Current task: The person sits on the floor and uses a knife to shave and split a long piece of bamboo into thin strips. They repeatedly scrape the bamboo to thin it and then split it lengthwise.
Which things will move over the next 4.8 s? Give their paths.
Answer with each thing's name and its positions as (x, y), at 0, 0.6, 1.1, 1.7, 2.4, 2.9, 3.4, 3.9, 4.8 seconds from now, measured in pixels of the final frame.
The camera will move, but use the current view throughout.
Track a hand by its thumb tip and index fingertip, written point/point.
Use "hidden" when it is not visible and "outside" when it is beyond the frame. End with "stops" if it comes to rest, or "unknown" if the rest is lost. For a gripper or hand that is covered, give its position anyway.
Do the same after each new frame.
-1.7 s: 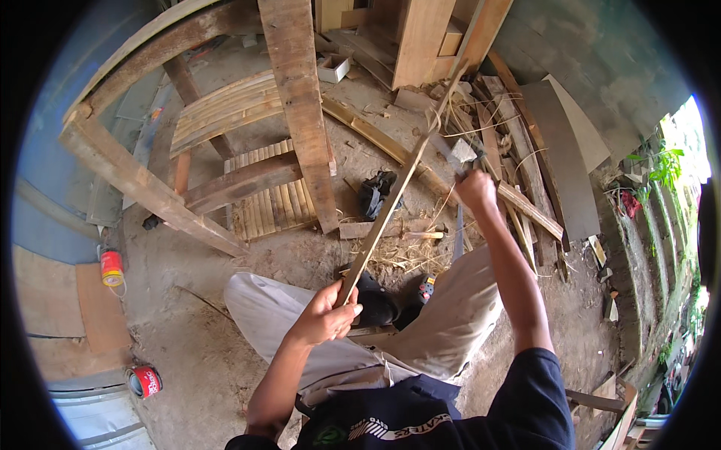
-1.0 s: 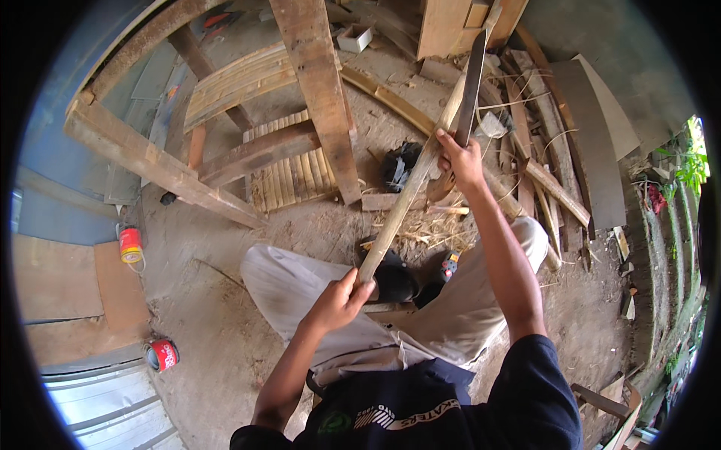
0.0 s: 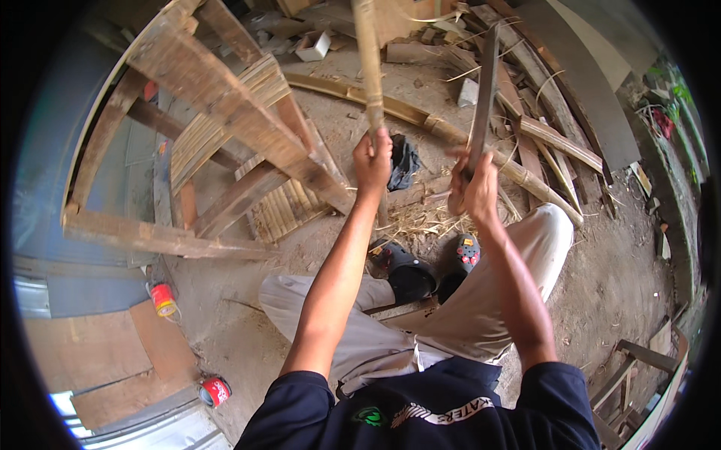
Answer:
long flat bamboo strip: (375, 112) (320, 109) (296, 121) (270, 168) (282, 163) (272, 160) (277, 165) (268, 174) (263, 181)
machete knife: (483, 107) (390, 195) (382, 198) (373, 204) (397, 212) (404, 226) (395, 220) stops
left hand: (383, 132)/(389, 144) (335, 134)/(369, 154) (298, 134)/(337, 146) (275, 179)/(312, 174) (289, 179)/(327, 173) (271, 175)/(314, 172) (283, 180)/(325, 177) (269, 186)/(312, 182) (269, 190)/(304, 179)
right hand: (483, 152)/(447, 157) (403, 216)/(402, 240) (395, 219)/(397, 244) (392, 219)/(397, 244) (403, 220)/(409, 239) (408, 239)/(417, 255) (398, 244)/(408, 247) (395, 243)/(407, 246) (397, 247)/(406, 255)

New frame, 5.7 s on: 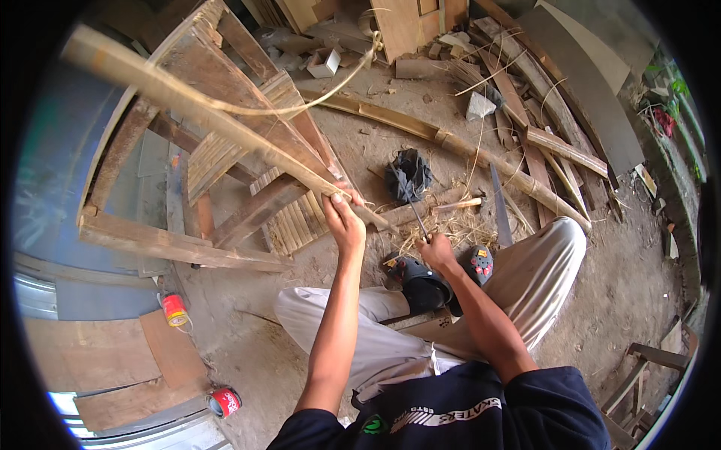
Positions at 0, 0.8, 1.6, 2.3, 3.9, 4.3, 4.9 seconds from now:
long flat bamboo strip: (302, 174) (390, 150) (400, 228) (422, 236) (455, 227) (424, 191) (394, 206)
machete knife: (419, 220) (494, 147) (410, 184) (461, 131) (545, 107) (612, 139) (443, 188)
left hand: (336, 195)/(347, 186) (396, 171)/(396, 162) (394, 272)/(401, 266) (405, 284)/(414, 276) (373, 319)/(380, 313) (337, 316)/(346, 311) (390, 230)/(400, 213)
right hand: (416, 240)/(425, 247) (478, 159)/(479, 164) (468, 160)/(475, 150) (500, 154)/(508, 141) (559, 139)/(559, 140) (597, 164)/(599, 170) (474, 211)/(483, 208)

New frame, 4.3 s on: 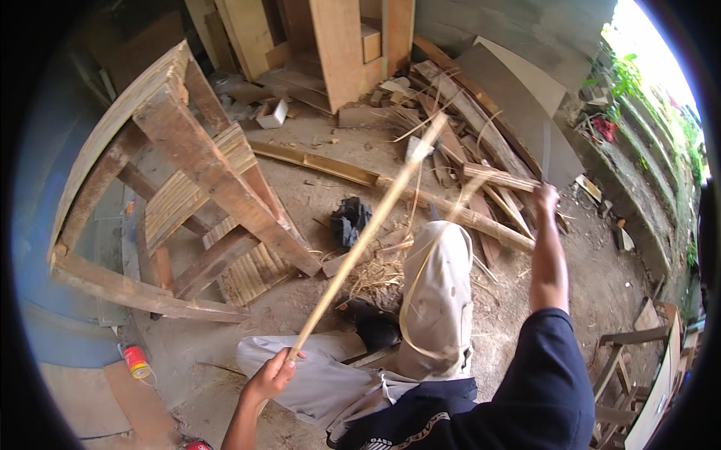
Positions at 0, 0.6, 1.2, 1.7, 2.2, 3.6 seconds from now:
long flat bamboo strip: (366, 236) (339, 252) (352, 258) (345, 258) (351, 266) (390, 239)
machete knife: (546, 160) (383, 231) (324, 285) (331, 273) (369, 203) (511, 133)
left hand: (297, 359)/(305, 354) (337, 274)/(345, 258) (345, 278)/(350, 255) (340, 276)/(354, 274) (338, 307)/(344, 285) (302, 369)/(314, 352)
right hand: (533, 186)/(536, 191) (414, 249)/(421, 245) (389, 276)/(387, 265) (392, 254)/(388, 242) (417, 209)/(420, 200) (506, 154)/(506, 157)

